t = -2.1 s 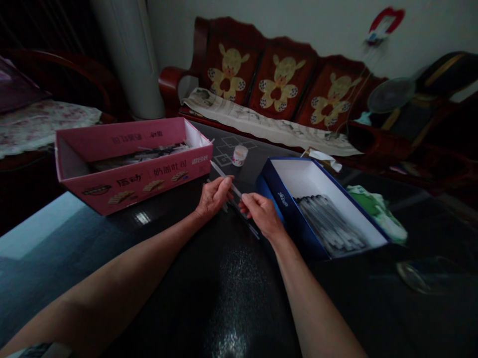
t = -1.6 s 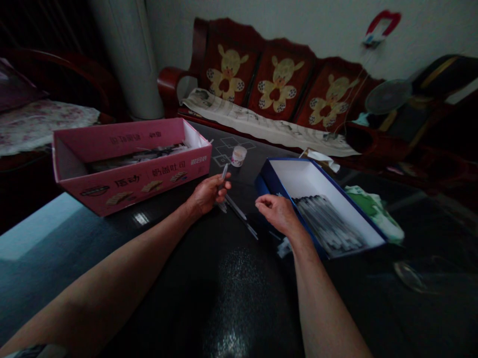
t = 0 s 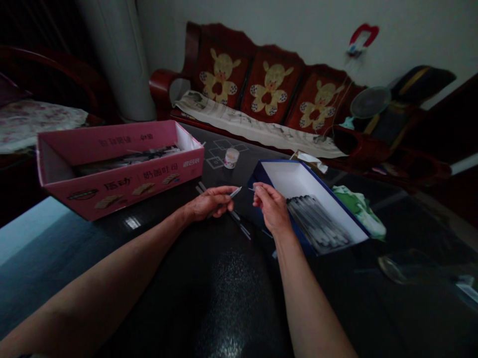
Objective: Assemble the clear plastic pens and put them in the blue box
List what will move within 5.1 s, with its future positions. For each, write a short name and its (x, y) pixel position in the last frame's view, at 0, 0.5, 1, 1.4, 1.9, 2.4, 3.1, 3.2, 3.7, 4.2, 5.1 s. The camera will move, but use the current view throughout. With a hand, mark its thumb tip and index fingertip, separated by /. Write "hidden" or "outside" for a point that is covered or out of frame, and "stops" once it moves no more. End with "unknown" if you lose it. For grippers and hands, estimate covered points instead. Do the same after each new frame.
clear plastic pen: (229, 196) (237, 199) (237, 202) (239, 201) (240, 200) (278, 186) hidden hidden hidden hidden hidden
clear plastic pen: (235, 216) (235, 216) (235, 216) (235, 216) (235, 216) (235, 216) (235, 216) (235, 216) (226, 204) (222, 195) (266, 198)
left hand: (232, 198)/(241, 190) (234, 203)/(245, 195) (235, 206)/(244, 204) (239, 204)/(238, 213) (241, 204)/(234, 216) (232, 190)/(236, 185) (215, 179)/(217, 177) (214, 179)/(217, 177) (215, 180)/(219, 179) (223, 177)/(223, 187) (232, 192)/(236, 189)
right hand: (257, 188)/(253, 185) (253, 193)/(250, 189) (247, 194)/(243, 190) (245, 193)/(242, 192) (245, 192)/(242, 193) (293, 192)/(293, 191) (311, 212)/(311, 213) (291, 207)/(290, 208) (237, 214)/(237, 217) (232, 209)/(232, 213) (261, 192)/(256, 185)

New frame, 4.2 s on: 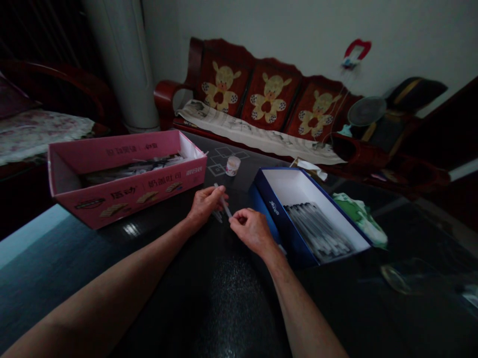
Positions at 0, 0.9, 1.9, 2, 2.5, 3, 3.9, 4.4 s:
clear plastic pen: (225, 205) (267, 209) (256, 203) (254, 203) (237, 206) hidden hidden hidden
left hand: (224, 186)/(224, 195) (233, 201)/(237, 197) (239, 211)/(243, 205) (238, 210)/(242, 207) (238, 210)/(245, 196) (235, 214)/(247, 207) stops
right hand: (234, 217)/(233, 221) (262, 201)/(257, 194) (249, 202)/(244, 207) (246, 204)/(242, 207) (256, 197)/(257, 198) (324, 239)/(321, 240) (324, 243)/(316, 243) (325, 256)/(318, 245)

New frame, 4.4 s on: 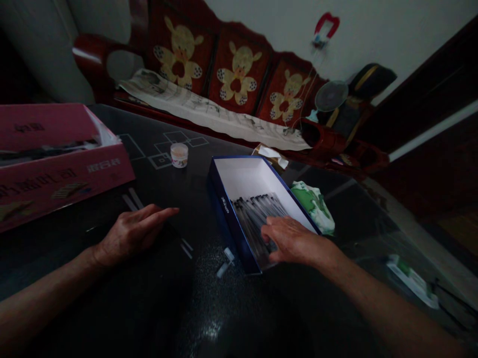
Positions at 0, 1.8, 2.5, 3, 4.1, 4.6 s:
right hand: (273, 255)/(268, 243) (257, 249)/(260, 247) (262, 256)/(260, 253) (260, 263)/(261, 258) (176, 208)/(175, 205) (169, 212)/(170, 208)

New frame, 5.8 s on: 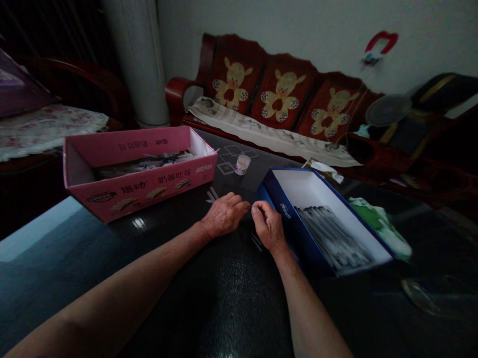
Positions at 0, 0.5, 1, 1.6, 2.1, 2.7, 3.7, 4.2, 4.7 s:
clear plastic pen: (249, 207) (248, 208) (249, 208) (249, 206) (230, 189) (242, 197) (252, 201) (248, 204) (247, 202)
small clear pen cap: (293, 256) (293, 256) (293, 256) (293, 256) (293, 256) (291, 254) (259, 199) (253, 200) (251, 200)
left hand: (247, 210)/(249, 207) (247, 211)/(249, 207) (248, 213)/(250, 210) (247, 211)/(249, 209) (233, 188)/(237, 186) (242, 201)/(246, 198) (247, 208)/(253, 198) (246, 207)/(244, 212) (245, 206)/(243, 212)
right hand: (255, 207)/(252, 211) (253, 208)/(251, 214) (255, 204)/(254, 221) (251, 203)/(248, 219) (242, 203)/(231, 213) (294, 251)/(291, 255) (265, 195)/(264, 193) (258, 198)/(256, 195) (256, 197)/(254, 196)

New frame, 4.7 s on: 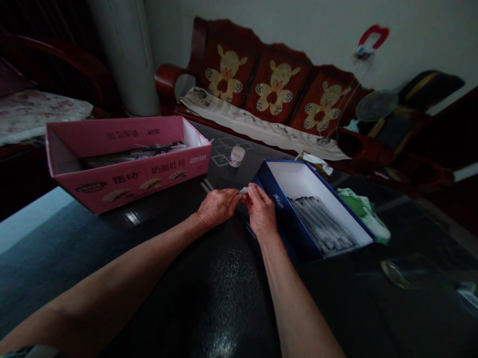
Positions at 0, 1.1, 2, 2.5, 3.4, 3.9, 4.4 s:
clear plastic pen: (242, 192) (329, 175) (318, 211) hidden hidden hidden hidden
small clear pen cap: (246, 190) (351, 164) hidden hidden hidden hidden hidden
left hand: (240, 196)/(237, 202) (239, 196)/(244, 187) (237, 196)/(243, 188) (236, 196)/(242, 188) (209, 177)/(213, 166) (198, 174)/(202, 164) (199, 174)/(202, 165)
right hand: (250, 187)/(249, 186) (326, 171)/(327, 165) (317, 213)/(325, 215) (317, 222)/(313, 225) (246, 212)/(242, 212) (221, 191)/(217, 189) (214, 192)/(216, 193)

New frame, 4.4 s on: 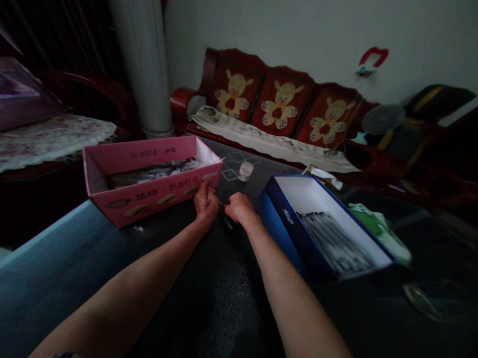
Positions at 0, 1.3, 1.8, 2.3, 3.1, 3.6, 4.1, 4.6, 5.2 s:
pink cardboard box: (152, 179) (153, 196) (156, 200) stops
pair of clear pen barrels: (222, 207) hidden hidden hidden (232, 229) (232, 224) (237, 233) (234, 228) (234, 228)
right hand: (224, 207)/(226, 207) (185, 202)/(172, 204) (185, 179)/(177, 182) (191, 171)/(182, 174) (245, 240)/(236, 235) (241, 243)/(232, 239) (248, 239)/(239, 235) (272, 223)/(266, 217) (247, 229)/(247, 233)

